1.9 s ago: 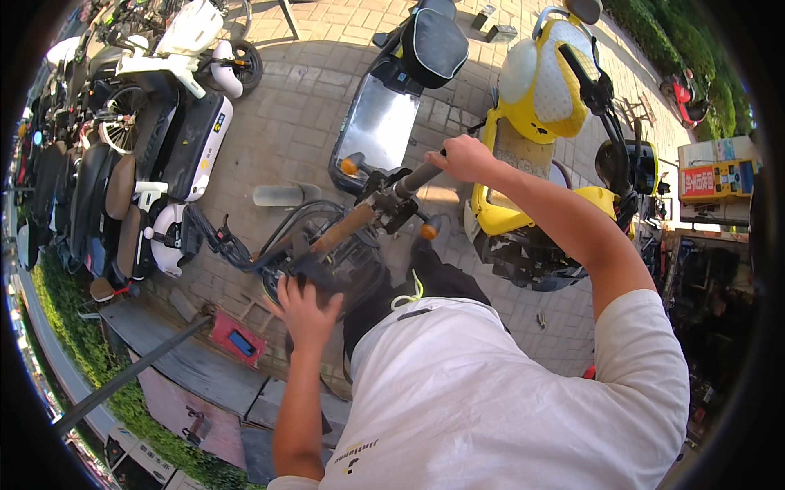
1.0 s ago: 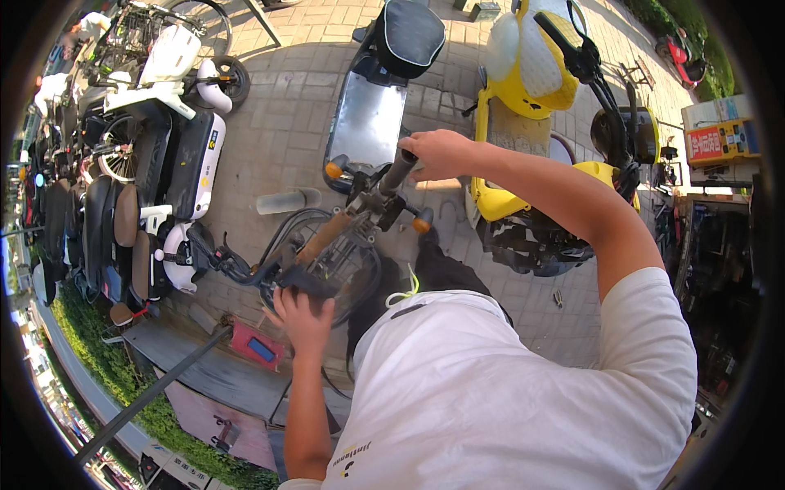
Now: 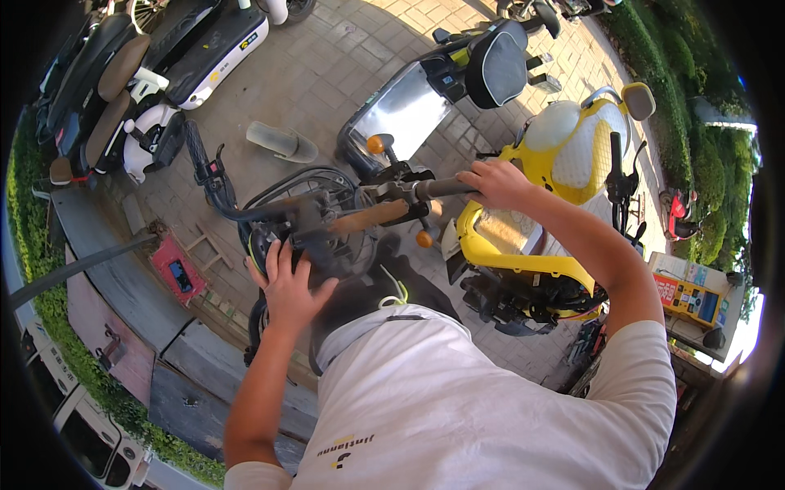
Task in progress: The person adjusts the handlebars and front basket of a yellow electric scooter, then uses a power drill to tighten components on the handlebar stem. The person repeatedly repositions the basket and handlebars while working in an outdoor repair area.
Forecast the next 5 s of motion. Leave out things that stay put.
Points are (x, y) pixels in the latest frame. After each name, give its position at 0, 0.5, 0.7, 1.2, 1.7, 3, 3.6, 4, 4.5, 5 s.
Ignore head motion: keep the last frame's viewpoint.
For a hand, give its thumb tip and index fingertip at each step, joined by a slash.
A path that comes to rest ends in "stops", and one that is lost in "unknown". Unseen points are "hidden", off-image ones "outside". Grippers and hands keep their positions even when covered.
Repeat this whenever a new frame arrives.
black handlebar assembly with rusty stem: (309, 233) (320, 242) stops
left hand: (333, 281)/(308, 253) (340, 288)/(312, 265) (339, 289)/(312, 265) (338, 290)/(313, 276) (337, 291)/(312, 274) (335, 289)/(310, 269) (334, 288)/(310, 264) (336, 290)/(316, 266) stops
right hand: (461, 188)/(466, 176) (469, 193)/(473, 185) (465, 197)/(464, 175) (472, 188)/(475, 188) (469, 191)/(479, 200) (465, 210)/(464, 186) (469, 209)/(453, 182) (462, 212)/(467, 209) (466, 204)/(456, 181) (470, 202)/(453, 181)

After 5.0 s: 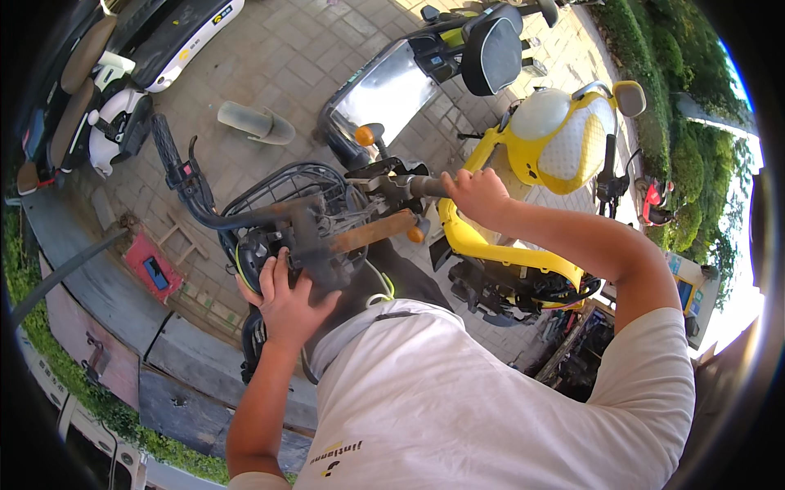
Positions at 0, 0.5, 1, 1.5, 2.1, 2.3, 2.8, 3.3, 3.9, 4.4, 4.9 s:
black handlebar assembly with rusty stem: (307, 244) (306, 243) (306, 240) (301, 241) (275, 239) (267, 233) (262, 244) (262, 237) (258, 220) (263, 221) (264, 234)
long metal socket tube: (437, 186) (438, 188) (439, 188) (435, 188) (455, 185) (451, 186) (453, 186) (459, 188) (447, 185) (453, 187) (453, 186)
left hand: (333, 293)/(309, 273) (331, 295)/(309, 270) (329, 292)/(309, 266) (330, 290)/(303, 268) (308, 286)/(287, 260) (300, 286)/(274, 256) (298, 291)/(259, 256) (301, 288)/(261, 253) (290, 276)/(254, 233) (291, 278)/(256, 238) (302, 282)/(263, 242)
right hand: (467, 200)/(450, 177) (462, 203)/(452, 177) (463, 206)/(455, 188) (466, 203)/(461, 189) (457, 199)/(456, 165) (451, 196)/(451, 164) (446, 193)/(441, 165) (439, 180)/(435, 165) (431, 167)/(433, 163) (436, 172)/(435, 163) (451, 194)/(457, 160)

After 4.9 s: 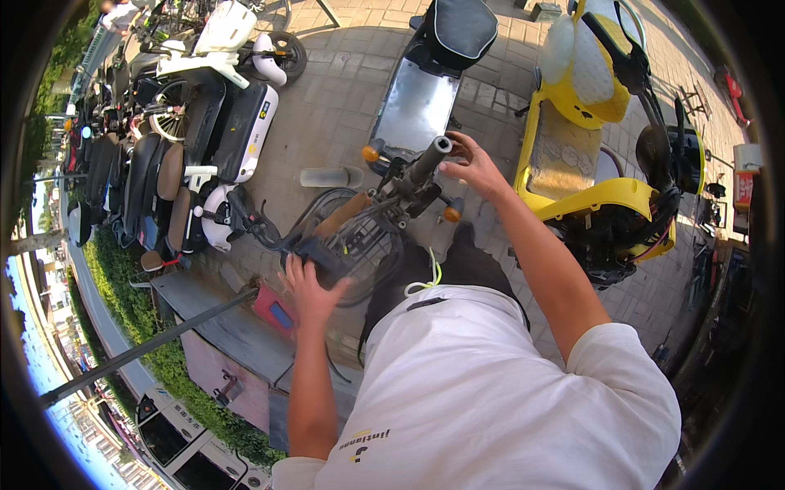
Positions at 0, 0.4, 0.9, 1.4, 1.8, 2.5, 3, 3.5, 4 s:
black handlebar assembly with rusty stem: (309, 249) (310, 253) (297, 235) (303, 205) (304, 211) (277, 217) (296, 219) (303, 224) (311, 229)
left hand: (349, 281)/(311, 255) (357, 278)/(309, 258) (335, 252)/(291, 244) (319, 229)/(280, 211) (317, 240)/(283, 222) (284, 247)/(256, 233) (304, 252)/(271, 242) (427, 311)/(422, 296) (440, 312)/(429, 300)
right hand: (440, 166)/(446, 135) (470, 193)/(470, 172) (485, 226)/(482, 211) (509, 297)/(510, 279) (519, 310)/(519, 292) (518, 312)/(520, 293) (533, 322)/(539, 312) (489, 400)/(492, 401) (530, 395)/(516, 399)

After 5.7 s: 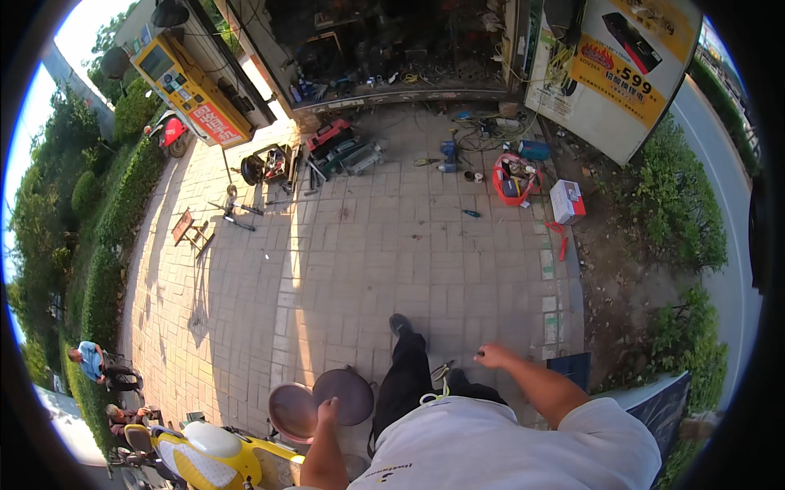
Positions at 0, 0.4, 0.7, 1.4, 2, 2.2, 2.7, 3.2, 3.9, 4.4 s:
teal cordless impact wrench: hidden hidden hidden (368, 88) (368, 88) (368, 88) (377, 98) (356, 90) (343, 182) (349, 317)
left hand: (334, 395)/(335, 398) (364, 287)/(363, 292) (372, 171)/(373, 175) (363, 196)/(365, 206) (349, 166)/(353, 175) (396, 148)/(404, 157) (429, 99)/(440, 102) (453, 135)/(463, 139) (475, 198)/(478, 194) (498, 272)/(502, 270)
right hand: (471, 359)/(477, 355) (528, 294)/(529, 300) (510, 257)/(512, 266) (447, 129)/(452, 133) (390, 88)/(391, 85) (375, 87)/(374, 84) (384, 95)/(379, 91) (362, 92)/(358, 91) (352, 176)/(349, 183) (355, 305)/(349, 310)

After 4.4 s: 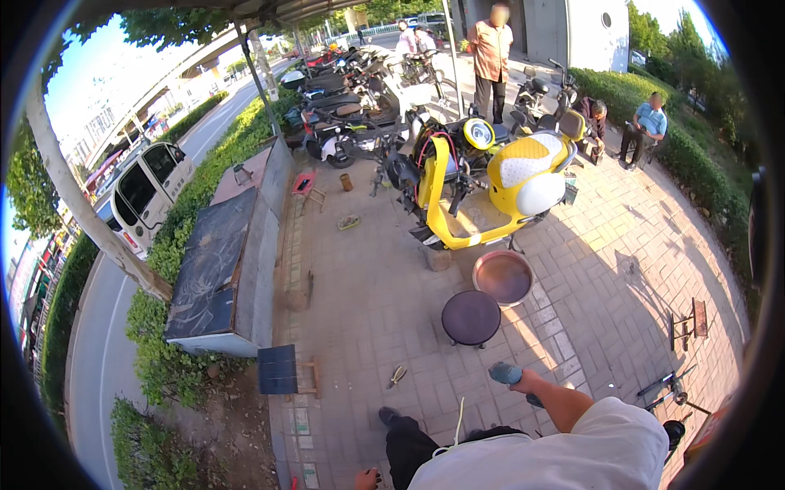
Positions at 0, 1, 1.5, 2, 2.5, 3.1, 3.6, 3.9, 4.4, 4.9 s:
black handlebar assembly with rusty stem: (388, 141) (388, 141) (388, 141) (388, 141) (370, 145) (376, 149) (376, 147) (374, 146) (373, 142) (372, 139)
teal cordless impact wrench: (512, 377) (413, 283) (380, 164) (410, 110) (425, 123) stops
left hand: (376, 465)/(374, 468) (289, 301)/(291, 306) (302, 244)/(302, 250) (344, 160)/(345, 165) (368, 126)/(364, 122) (373, 129)/(368, 129) stops
right hand: (510, 391)/(516, 383) (411, 293)/(420, 295) (371, 166)/(378, 168) (401, 112)/(407, 112) (419, 125)/(424, 126) stops

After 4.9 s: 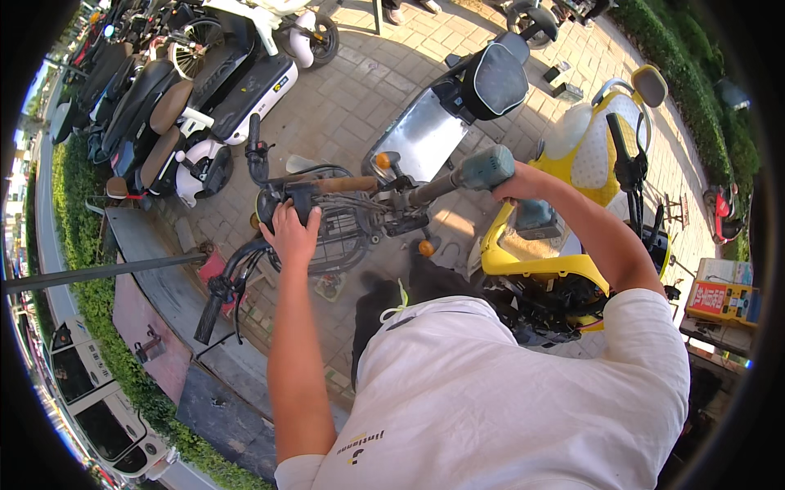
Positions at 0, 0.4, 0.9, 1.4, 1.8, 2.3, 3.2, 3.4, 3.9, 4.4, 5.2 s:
long metal socket tube: (433, 190) (433, 190) (433, 190) (433, 190) (433, 190) (432, 191) (345, 298) (332, 343) (350, 377) (356, 361) (351, 361)
teal cordless impact wrench: (492, 171) (493, 174) (494, 174) (491, 175) (490, 173) (485, 177) (513, 242) (391, 309) (358, 341) (356, 327) (362, 339)
left hand: (316, 211)/(293, 205) (315, 209)/(294, 202) (318, 206)/(293, 198) (321, 204)/(298, 199) (330, 199)/(302, 185) (444, 202)/(431, 174) (369, 303)/(353, 291) (348, 344)/(334, 335) (353, 372)/(343, 375) (355, 356)/(351, 361) (367, 364)/(369, 363)
right hand: (496, 200)/(495, 193) (495, 201)/(493, 193) (494, 201)/(495, 196) (491, 200)/(487, 191) (492, 198)/(488, 187) (487, 201)/(485, 185) (493, 272)/(487, 244) (408, 323)/(395, 305) (374, 340)/(373, 328) (371, 324)/(369, 316) (382, 317)/(385, 305)

